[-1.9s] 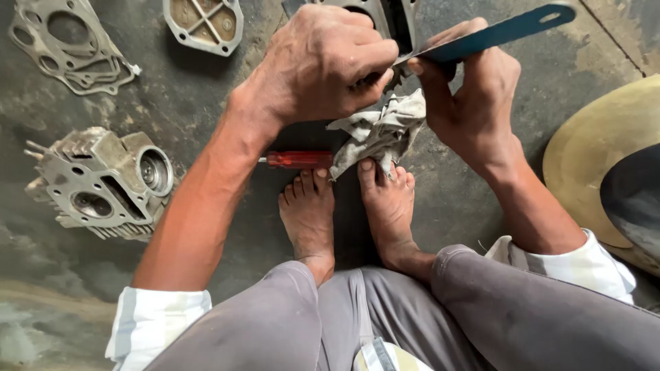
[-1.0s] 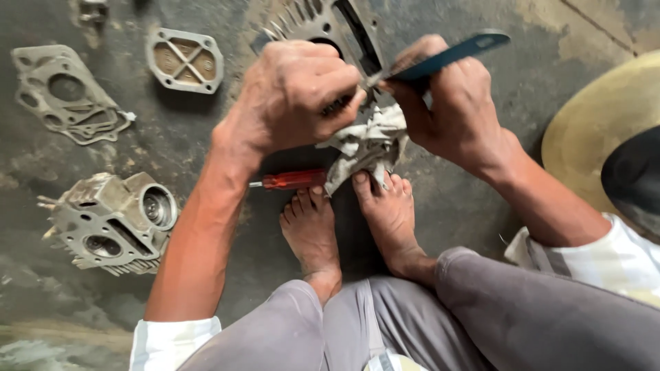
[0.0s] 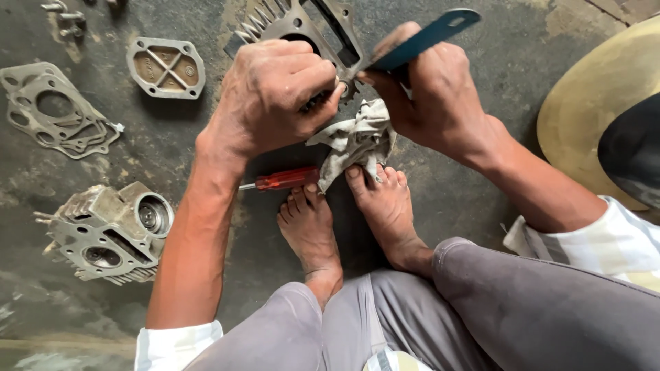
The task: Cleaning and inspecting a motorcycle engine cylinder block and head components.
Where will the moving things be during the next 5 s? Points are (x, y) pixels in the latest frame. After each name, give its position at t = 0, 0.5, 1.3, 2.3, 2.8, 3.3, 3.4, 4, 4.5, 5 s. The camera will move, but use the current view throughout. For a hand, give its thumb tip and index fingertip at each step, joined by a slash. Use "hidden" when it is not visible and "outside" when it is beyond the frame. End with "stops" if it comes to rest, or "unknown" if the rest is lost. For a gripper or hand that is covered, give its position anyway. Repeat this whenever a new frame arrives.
blue hacksaw blade: (416, 43) (419, 44) (428, 47) (435, 53) (463, 46) (450, 67) (454, 58) (452, 61) (458, 55) (453, 58)
left hand: (332, 84)/(310, 92) (336, 80)/(309, 91) (339, 85)/(317, 89) (341, 86)/(319, 91) (341, 87)/(318, 93) (343, 84)/(322, 93) (343, 87)/(320, 94) (346, 85)/(324, 89) stops
right hand: (364, 75)/(383, 61) (365, 72)/(386, 63) (375, 72)/(394, 59) (371, 74)/(384, 71) (391, 66)/(400, 66) (377, 68)/(390, 71) (381, 64)/(393, 65) (385, 65)/(392, 70) (392, 60)/(398, 67) (379, 63)/(392, 66)

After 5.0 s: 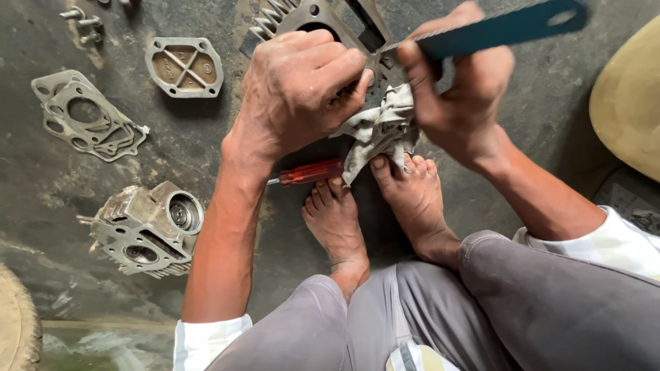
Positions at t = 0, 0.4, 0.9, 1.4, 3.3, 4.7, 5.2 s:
blue hacksaw blade: (487, 33) (476, 40) (481, 29) (493, 10) hidden (441, 6) (460, 13)
finned metal cylinder block: (322, 35) (320, 36) (321, 34) (321, 32) (339, 23) (332, 30) (331, 31)
left hand: (362, 73)/(342, 78) (362, 72)/(342, 75) (364, 70)/(343, 74) (369, 68)/(342, 77) stops
right hand: (399, 45)/(413, 47) (393, 48)/(408, 52) (396, 38)/(410, 41) (424, 29)/(419, 31) (404, 12)/(411, 11) (402, 17)/(418, 21) (412, 26)/(417, 32)

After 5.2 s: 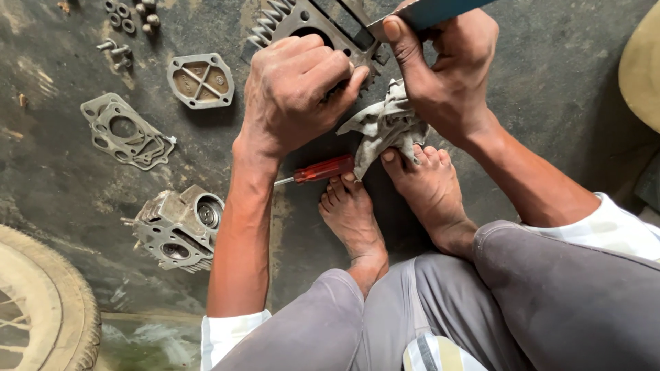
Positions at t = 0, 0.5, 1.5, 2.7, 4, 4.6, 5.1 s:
blue hacksaw blade: (438, 8) (418, 11) (426, 13) (431, 19) (468, 6) outside outside
right hand: (391, 26)/(399, 31) (388, 26)/(392, 33) (386, 26)/(399, 32) (391, 31)/(410, 38) (384, 35)/(394, 36) outside/(437, 2) outside

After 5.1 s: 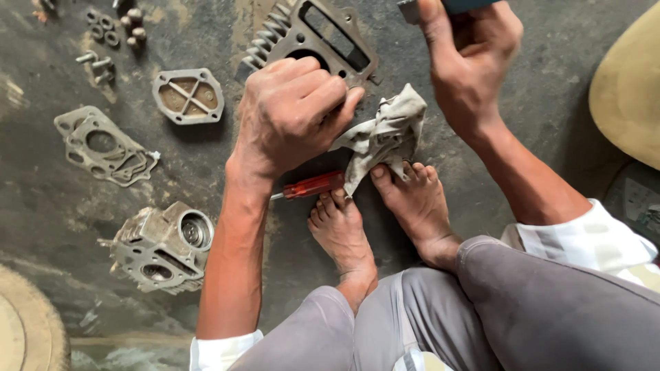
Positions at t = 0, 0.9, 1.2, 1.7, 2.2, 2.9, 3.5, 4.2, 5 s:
blue hacksaw blade: (466, 4) outside (464, 21) (433, 17) (433, 34) (404, 117) (391, 94) (413, 83) (406, 89)
finned metal cylinder block: (311, 54) (305, 57) (308, 74) (303, 106) (300, 102) (299, 99) (297, 109) (304, 103) (303, 106)
left hand: (359, 90)/(325, 106) (355, 97)/(322, 112) (356, 127)/(330, 118) (313, 78)/(305, 41) (290, 56)/(263, 9) (283, 42)/(257, 23) (246, 45)/(223, 34) (280, 36)/(268, 60) (291, 35)/(277, 65)
right hand: (425, 6)/(430, 14) outside (394, 51)/(399, 53) (375, 58)/(381, 62) (377, 67)/(383, 72) (371, 74)/(353, 58) (388, 74)/(333, 58) (381, 62)/(343, 56) (380, 70)/(338, 53)

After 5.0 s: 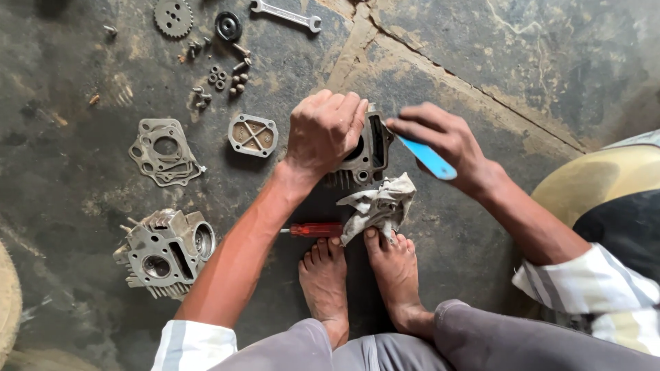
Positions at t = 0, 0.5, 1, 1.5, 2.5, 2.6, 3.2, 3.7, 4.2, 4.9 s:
blue hacksaw blade: (423, 154) (425, 154) (422, 169) (418, 153) (424, 169) (424, 163) (436, 166) (422, 184) (425, 183) (458, 182)
finned metal cylinder block: (356, 146) (357, 145) (356, 145) (354, 146) (351, 148) (350, 149) (342, 152) (340, 156) stops
left hand: (366, 102)/(349, 116) (366, 101)/(348, 114) (367, 99)/(349, 115) (369, 104)/(351, 115) (350, 83)/(331, 106) (351, 83)/(332, 105) (358, 89)/(339, 110) (369, 96)/(345, 110) (366, 94)/(341, 112) (362, 97)/(338, 105)
right hand: (406, 142)/(388, 121) (412, 144)/(393, 124) (409, 165)/(394, 141) (402, 142)/(385, 121) (407, 151)/(392, 131) (405, 150)/(391, 131) (411, 146)/(398, 133) (401, 169)/(387, 152) (403, 171)/(389, 153) (426, 177)/(413, 164)

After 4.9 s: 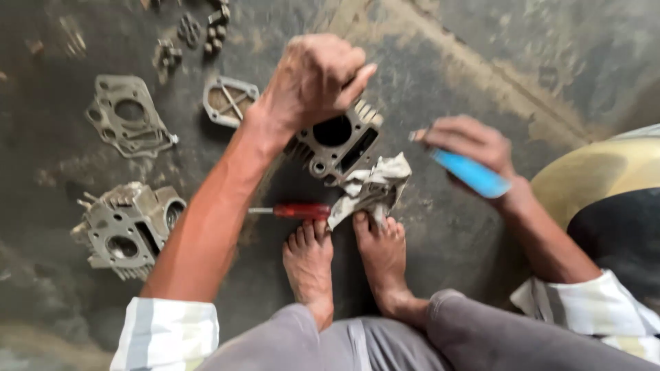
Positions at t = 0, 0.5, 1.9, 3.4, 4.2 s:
blue hacksaw blade: (464, 170) (436, 173) (425, 142) (419, 150) (385, 182)
finned metal cylinder block: (335, 135) (338, 136) (339, 136) (343, 128) (343, 124)
left hand: (370, 67)/(341, 75) (372, 66)/(341, 80) (373, 72)/(351, 72) (347, 47)/(330, 78) (333, 47)/(320, 71)
right hand: (429, 162)/(418, 147) (407, 157)/(390, 136) (411, 146)/(382, 123) (396, 140)/(390, 129) (375, 173)/(370, 157)

